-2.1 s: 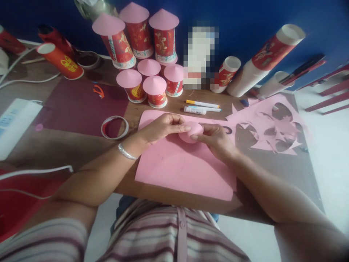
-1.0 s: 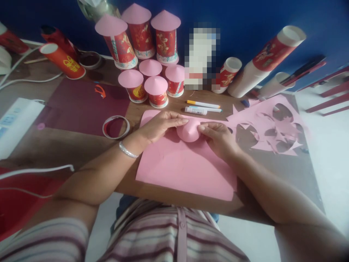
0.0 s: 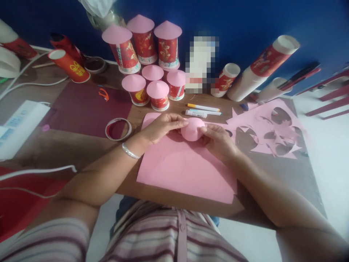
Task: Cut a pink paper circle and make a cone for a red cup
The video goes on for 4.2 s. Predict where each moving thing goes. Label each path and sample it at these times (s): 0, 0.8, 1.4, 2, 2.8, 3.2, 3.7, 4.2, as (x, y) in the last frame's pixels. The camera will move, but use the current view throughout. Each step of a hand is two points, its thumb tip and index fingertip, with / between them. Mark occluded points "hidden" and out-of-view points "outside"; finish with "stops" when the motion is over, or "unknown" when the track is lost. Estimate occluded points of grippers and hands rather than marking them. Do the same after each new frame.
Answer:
pink paper cone: (193, 130) (191, 129) (168, 121) (139, 115) (133, 113) stops
left hand: (191, 122)/(186, 127) (190, 121)/(183, 126) (164, 120)/(161, 114) (131, 114)/(133, 110) (123, 112)/(123, 105) (185, 122)/(188, 121) (183, 116)/(188, 112) (180, 118)/(186, 113)
right hand: (200, 127)/(199, 134) (200, 126)/(200, 133) (194, 132)/(189, 126) (191, 135)/(188, 132) (189, 136)/(186, 134) (188, 136)/(185, 135) (211, 113)/(209, 111) (206, 117)/(202, 114)

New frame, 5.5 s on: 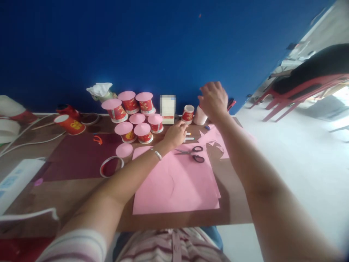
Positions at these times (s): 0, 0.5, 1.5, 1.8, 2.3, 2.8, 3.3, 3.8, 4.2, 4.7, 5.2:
small red paper cup: (188, 113) (187, 115) (185, 114) (170, 151) (164, 152) (164, 152) (164, 153) (167, 155) stops
white marker with teal end: (188, 138) (188, 138) (188, 138) (188, 138) (188, 138) (188, 138) (182, 139) (178, 132) (167, 143) (170, 144) (172, 142)
blue marker cap: hidden hidden hidden hidden hidden hidden hidden (170, 127) (158, 143) (160, 149) (162, 148)
black-handled scissors: (193, 153) (193, 153) (193, 153) (193, 153) (186, 153) (189, 148) (201, 147) stops
left hand: (184, 131)/(188, 128) (183, 132)/(186, 129) (175, 133)/(178, 135) (167, 141)/(169, 134) (170, 160)/(169, 146) (171, 160)/(168, 152) (170, 162)/(167, 141) (158, 143)/(161, 141) (160, 146)/(161, 142) (163, 150)/(167, 148) (163, 148)/(164, 149)
right hand: (198, 96)/(196, 95) (185, 113)/(183, 109) (186, 111)/(182, 100) (171, 149)/(167, 137) (183, 151)/(180, 147) (195, 146)/(194, 146) (188, 138)/(188, 138) (184, 137)/(186, 137) (172, 145)/(177, 146) (173, 143)/(173, 144) (178, 137)/(176, 140)

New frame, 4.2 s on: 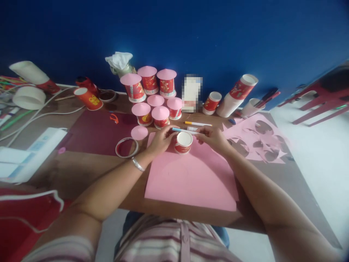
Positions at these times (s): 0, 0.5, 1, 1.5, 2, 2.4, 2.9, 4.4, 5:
small red paper cup: (184, 143) (184, 143) (184, 143) (184, 143) (184, 143) (184, 143) (184, 143) (182, 131) (181, 131)
white marker with teal end: (188, 131) (190, 135) (193, 133) (206, 124) (202, 126) (203, 124) (205, 123) (197, 141) (215, 132)
blue marker cap: (176, 130) (177, 136) (180, 135) (179, 133) (179, 135) (185, 134) (193, 133) hidden (193, 133)
left hand: (178, 133)/(179, 129) (180, 137)/(184, 136) (180, 135)/(181, 137) (178, 135)/(181, 132) (179, 135)/(181, 134) (188, 134)/(192, 135) (188, 132)/(193, 133) (187, 140)/(190, 133) (183, 137)/(187, 131)
right hand: (192, 134)/(196, 135) (194, 132)/(192, 133) (201, 125)/(197, 129) (208, 124)/(206, 123) (204, 126)/(202, 125) (207, 125)/(203, 123) (206, 124)/(203, 123) (194, 145)/(190, 146) (212, 127)/(208, 128)

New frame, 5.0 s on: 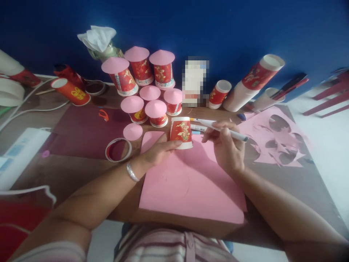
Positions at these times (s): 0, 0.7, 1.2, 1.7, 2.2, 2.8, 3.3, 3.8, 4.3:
white marker with teal end: (222, 131) (218, 159) (212, 160) (212, 167) (212, 168) (211, 167) (210, 168) (213, 153) (215, 165)
left hand: (183, 140)/(188, 132) (180, 132)/(183, 130) unknown
right hand: (221, 130)/(214, 130) (199, 152)/(199, 153) (195, 156)/(193, 154) (193, 160)/(194, 162) (193, 159)/(192, 163) (193, 160)/(192, 164) (193, 159)/(190, 163) (194, 150)/(192, 147) (189, 158)/(195, 161)

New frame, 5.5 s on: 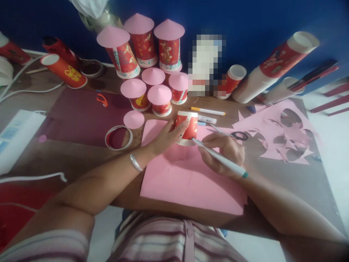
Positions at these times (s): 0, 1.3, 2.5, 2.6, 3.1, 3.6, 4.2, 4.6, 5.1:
left hand: (190, 120)/(194, 124) (191, 121)/(192, 127) (191, 121)/(191, 126) (191, 121)/(192, 126) (188, 117)/(190, 128) (190, 118)/(186, 131) (191, 119)/(194, 129) stops
right hand: (201, 146)/(204, 148) (198, 148)/(202, 155) (197, 149)/(202, 155) (197, 149)/(202, 155) (201, 147)/(204, 150) (198, 148)/(200, 153) stops

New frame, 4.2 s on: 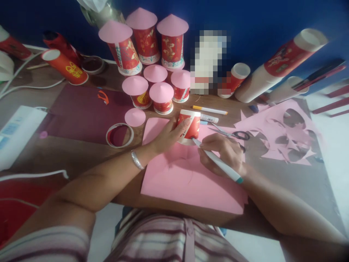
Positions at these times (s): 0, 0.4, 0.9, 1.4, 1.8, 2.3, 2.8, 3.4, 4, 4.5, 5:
white marker with teal end: (218, 161) (218, 160) (218, 160) (218, 157) (221, 154) (221, 155) (221, 158) (219, 160) (222, 156) (221, 154) (221, 158)
right hand: (200, 146)/(201, 151) (200, 146)/(202, 150) (201, 146)/(201, 151) (200, 143)/(202, 148) (202, 140)/(205, 144) (203, 141)/(204, 145) (203, 143)/(204, 147) (203, 146)/(203, 151) (206, 141)/(205, 147) (206, 141)/(205, 145) (206, 144)/(205, 148)

